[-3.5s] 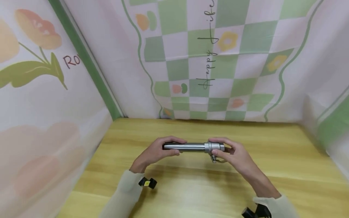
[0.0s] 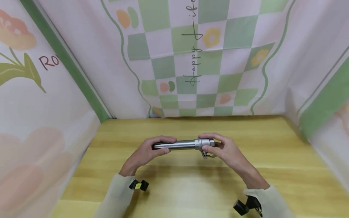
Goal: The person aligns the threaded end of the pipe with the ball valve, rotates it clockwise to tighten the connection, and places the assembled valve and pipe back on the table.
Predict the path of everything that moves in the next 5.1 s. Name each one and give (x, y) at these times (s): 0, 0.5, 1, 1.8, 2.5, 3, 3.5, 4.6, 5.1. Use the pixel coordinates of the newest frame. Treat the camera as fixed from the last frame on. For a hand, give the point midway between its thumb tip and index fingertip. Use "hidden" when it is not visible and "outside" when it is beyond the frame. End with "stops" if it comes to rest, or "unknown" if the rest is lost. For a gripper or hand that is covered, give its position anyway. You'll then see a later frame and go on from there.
steel pipe: (174, 145) (175, 145) (174, 146) (175, 147) (175, 147) (175, 147) (176, 146) (178, 139) (179, 137)
metal ball valve: (204, 144) (205, 145) (204, 145) (204, 146) (205, 146) (205, 146) (205, 145) (203, 137) (201, 134)
left hand: (180, 146) (180, 144) (180, 145) (181, 146) (181, 146) (181, 147) (183, 147) (183, 141) (184, 138)
right hand: (208, 142) (208, 142) (208, 144) (208, 144) (208, 144) (208, 144) (209, 142) (206, 137) (205, 133)

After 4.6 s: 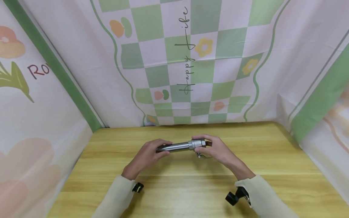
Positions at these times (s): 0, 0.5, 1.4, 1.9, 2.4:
metal ball valve: (197, 144) (196, 141) (191, 139) stops
right hand: (200, 144) (199, 140) (195, 139) stops

